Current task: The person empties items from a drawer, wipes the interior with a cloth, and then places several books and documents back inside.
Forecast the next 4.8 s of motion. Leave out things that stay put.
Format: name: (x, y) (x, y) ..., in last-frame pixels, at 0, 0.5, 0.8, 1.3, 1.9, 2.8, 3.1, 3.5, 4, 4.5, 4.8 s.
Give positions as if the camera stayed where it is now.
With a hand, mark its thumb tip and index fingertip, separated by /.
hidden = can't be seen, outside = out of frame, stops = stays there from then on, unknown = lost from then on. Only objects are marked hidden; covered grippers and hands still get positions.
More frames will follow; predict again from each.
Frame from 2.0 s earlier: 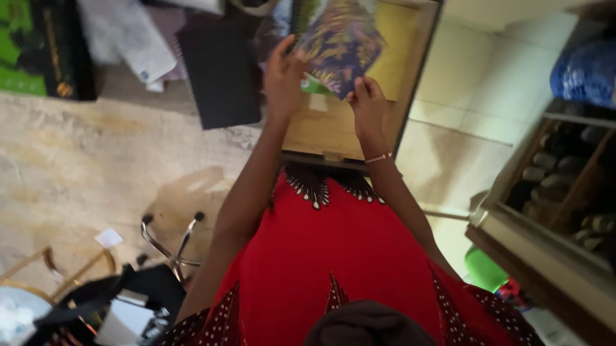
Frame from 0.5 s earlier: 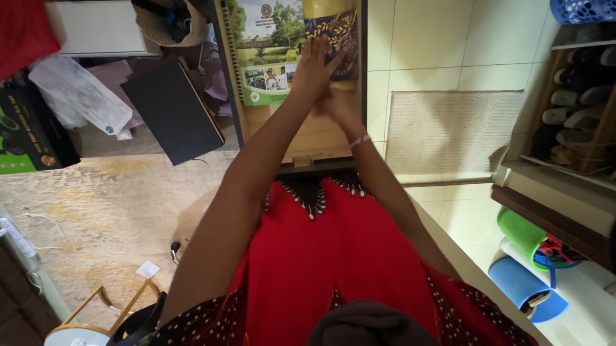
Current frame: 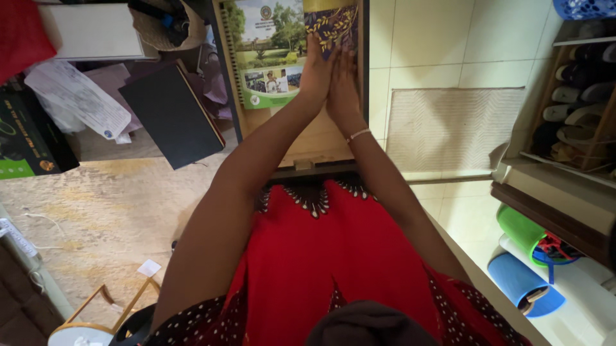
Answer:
black notebook: (172, 113) (172, 113) (172, 113) (168, 111) (182, 106) (265, 65) (271, 54) (268, 47) (266, 50) (269, 41) (269, 41)
red spiral notebook: hidden hidden hidden hidden (179, 106) (179, 106) (179, 106) (179, 106) (179, 106) (179, 106) (191, 97)
left hand: (326, 71)/(338, 45) (321, 84)/(325, 57) (297, 110)/(303, 84) (175, 145)/(151, 138) (163, 166)/(151, 166) (234, 126)/(219, 119) (262, 109)/(228, 95) (254, 105)/(237, 88) (265, 107)/(257, 82) (199, 128)/(184, 120) (156, 161)/(145, 164)
right hand: (328, 84)/(340, 48) (335, 86)/(330, 57) (314, 98)/(313, 70) (215, 131)/(198, 108) (196, 143)/(188, 121) (278, 116)/(277, 85) (291, 95)/(294, 63) (287, 91)/(293, 58) (288, 73)/(302, 44) (223, 98)/(221, 79) (193, 141)/(189, 113)

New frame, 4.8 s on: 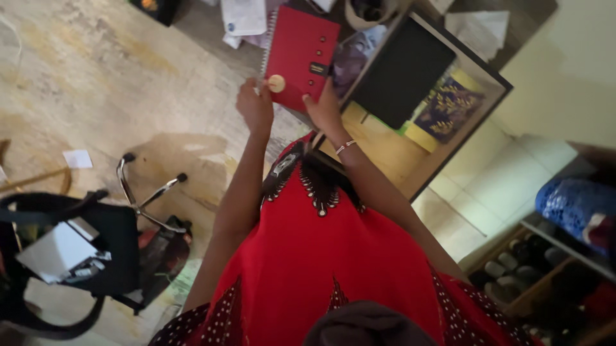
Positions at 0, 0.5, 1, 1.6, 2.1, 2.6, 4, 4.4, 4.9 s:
red spiral notebook: (300, 58) (303, 58) (301, 64) (405, 88) (407, 78) (404, 75) (403, 98) stops
white and teal Bootcamp spiral notebook: hidden hidden hidden (304, 61) (304, 61) (304, 61) (297, 62) (308, 88) (381, 160)
left hand: (265, 82)/(252, 77) (268, 86)/(260, 78) (280, 90)/(275, 82) (386, 102)/(381, 86) (393, 113)/(389, 82) (396, 128)/(398, 92) (268, 88)/(258, 80) (267, 101)/(261, 89) (376, 134)/(370, 118)
right hand: (306, 93)/(324, 71) (307, 98)/(317, 86) (321, 106)/(326, 88) (407, 128)/(415, 112) (406, 114)/(433, 100) (406, 112)/(434, 97) (304, 100)/(319, 78) (345, 122)/(346, 106) (403, 170)/(410, 166)

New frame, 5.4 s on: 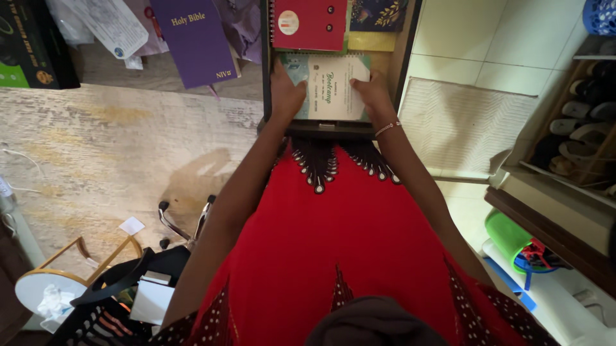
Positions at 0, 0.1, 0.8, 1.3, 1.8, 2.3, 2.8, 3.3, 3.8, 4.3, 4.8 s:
white and teal Bootcamp spiral notebook: (325, 86) (326, 84) (328, 82) (333, 94) (315, 8) outside outside outside (310, 6) stops
left hand: (304, 81)/(276, 51) (304, 80)/(277, 51) (308, 79)/(282, 60) (307, 92)/(291, 89) (305, 53)/(304, 43) (304, 32)/(316, 38) (295, 16)/(316, 47) (299, 21)/(317, 49) (279, 44)/(290, 53) (268, 67)/(250, 56) (275, 59)/(260, 45)
right hand: (351, 79)/(356, 72) (351, 77)/(356, 70) (353, 76)/(360, 70) (358, 90)/(364, 74) outside (324, 6)/outside (322, 10)/outside (325, 12)/outside (348, 24)/outside (382, 53)/(387, 29) (396, 62)/(407, 46)

